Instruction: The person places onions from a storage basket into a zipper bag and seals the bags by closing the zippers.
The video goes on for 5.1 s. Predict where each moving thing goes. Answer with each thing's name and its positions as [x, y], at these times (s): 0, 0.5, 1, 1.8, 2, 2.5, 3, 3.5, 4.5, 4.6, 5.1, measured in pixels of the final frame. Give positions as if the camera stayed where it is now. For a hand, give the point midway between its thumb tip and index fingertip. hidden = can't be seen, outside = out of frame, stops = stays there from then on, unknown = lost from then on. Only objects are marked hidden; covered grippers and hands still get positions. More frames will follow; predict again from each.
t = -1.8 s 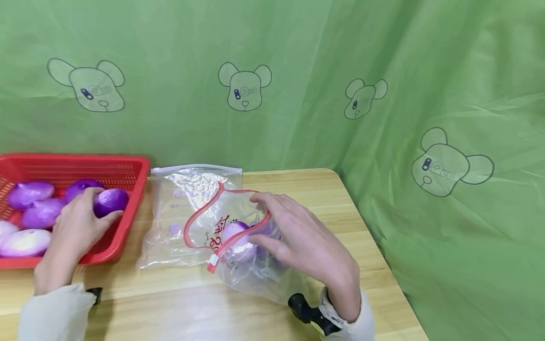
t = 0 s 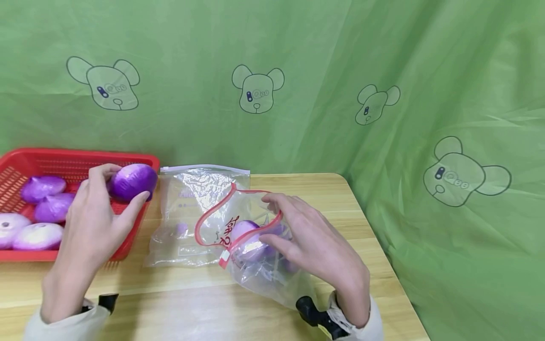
dark purple onion: [134, 183] [169, 197] [205, 219] [253, 265] [257, 264] [266, 264] [270, 267] stops
clear bag with red zipper: [255, 245] [252, 245] [246, 246] [241, 246] [241, 246] [242, 246] stops
left hand: [147, 181] [185, 196] [224, 214] [232, 240] [229, 236] [219, 223] [198, 207] [177, 192] [127, 181] [127, 182] [123, 193]
right hand: [274, 215] [273, 216] [263, 214] [258, 214] [259, 213] [263, 211] [267, 210] [268, 211] unknown

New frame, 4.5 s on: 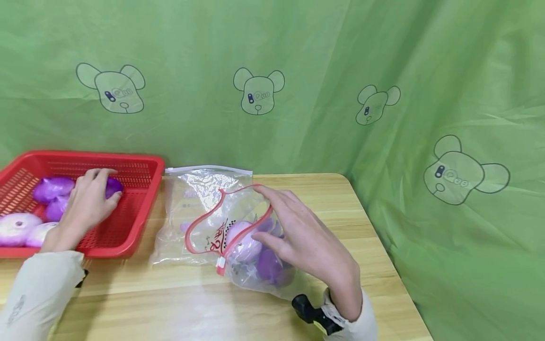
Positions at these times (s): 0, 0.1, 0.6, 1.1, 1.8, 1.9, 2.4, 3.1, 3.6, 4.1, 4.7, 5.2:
dark purple onion with pointed tip: [110, 189] [110, 189] [112, 196] [118, 202] [120, 198] [125, 197] [126, 191] [131, 187] [144, 197] [190, 218] [214, 225] [241, 255]
left hand: [133, 182] [133, 182] [129, 193] [138, 199] [138, 193] [139, 192] [146, 186] [158, 186] [180, 199] [217, 221] [229, 227] [227, 230]

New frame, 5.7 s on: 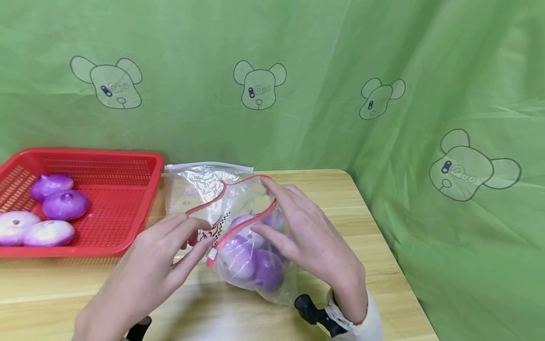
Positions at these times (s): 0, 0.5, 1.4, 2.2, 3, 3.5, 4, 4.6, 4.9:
white and purple onion: [49, 234] [49, 234] [49, 234] hidden hidden [77, 220] [96, 207] [119, 195] [135, 191]
left hand: [225, 235] [206, 213] [153, 196] unknown

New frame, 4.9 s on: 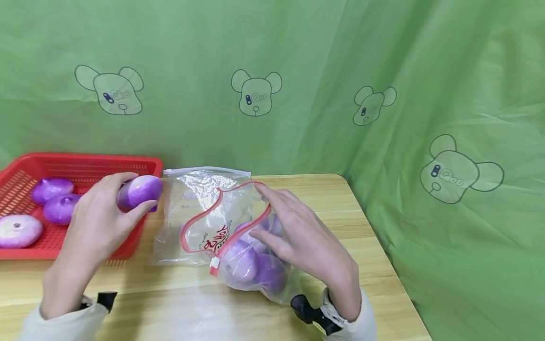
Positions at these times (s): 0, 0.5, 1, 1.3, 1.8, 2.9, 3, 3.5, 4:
white and purple onion: [141, 192] [167, 197] [189, 209] [203, 219] [218, 224] [221, 236] [221, 235] [227, 256] [204, 238]
clear bag with red zipper: [244, 243] [242, 242] [241, 242] [241, 247] [242, 250] [242, 234] [243, 234] [250, 253] [221, 238]
left hand: [162, 190] [187, 197] [210, 212] [223, 221] [233, 224] [214, 236] [217, 234] [213, 223] [151, 198]
right hand: [267, 206] [265, 206] [262, 207] [260, 209] [257, 211] [280, 189] [280, 190] [310, 210] [309, 212]

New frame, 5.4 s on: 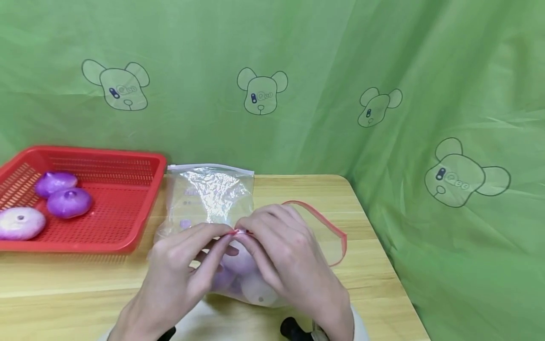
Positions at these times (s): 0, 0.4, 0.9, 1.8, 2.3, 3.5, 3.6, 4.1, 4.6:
white and purple onion: hidden hidden hidden [239, 247] [237, 246] [224, 242] [224, 241] [223, 237] [223, 236]
clear bag with red zipper: [255, 265] [257, 266] [255, 261] [251, 258] [249, 257] [237, 250] [237, 249] [235, 246] [234, 243]
left hand: [249, 239] [248, 239] [239, 236] [227, 231] [219, 226] [189, 213] [187, 212] [184, 207] [179, 201]
right hand: [250, 234] [252, 234] [256, 229] [263, 223] [267, 220] [278, 214] [280, 214] [290, 210] [302, 209]

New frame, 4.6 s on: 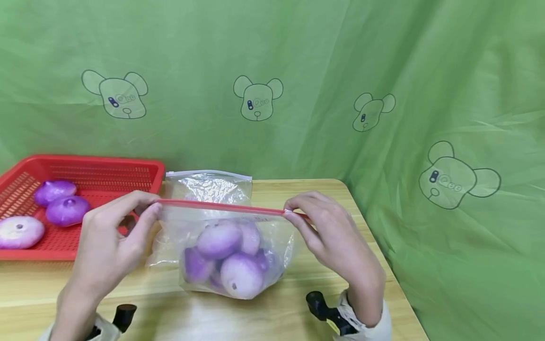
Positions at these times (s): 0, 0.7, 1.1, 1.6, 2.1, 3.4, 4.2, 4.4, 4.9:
white and purple onion: [220, 240] [217, 235] [267, 230] hidden hidden hidden hidden hidden hidden
clear bag with red zipper: [232, 247] [234, 242] [286, 237] [318, 216] [313, 218] [314, 212] stops
clear bag with white zipper: [208, 192] [208, 192] [208, 192] [208, 192] [208, 192] [191, 220] [207, 210] [209, 207] [209, 191]
left hand: [176, 206] [168, 202] [217, 206] [269, 205] [231, 243] [222, 257] [214, 240] [204, 223] [198, 196]
right hand: [298, 213] [331, 207] [378, 184] [379, 161] [362, 167] [259, 192] [265, 181] [268, 177] [270, 168]

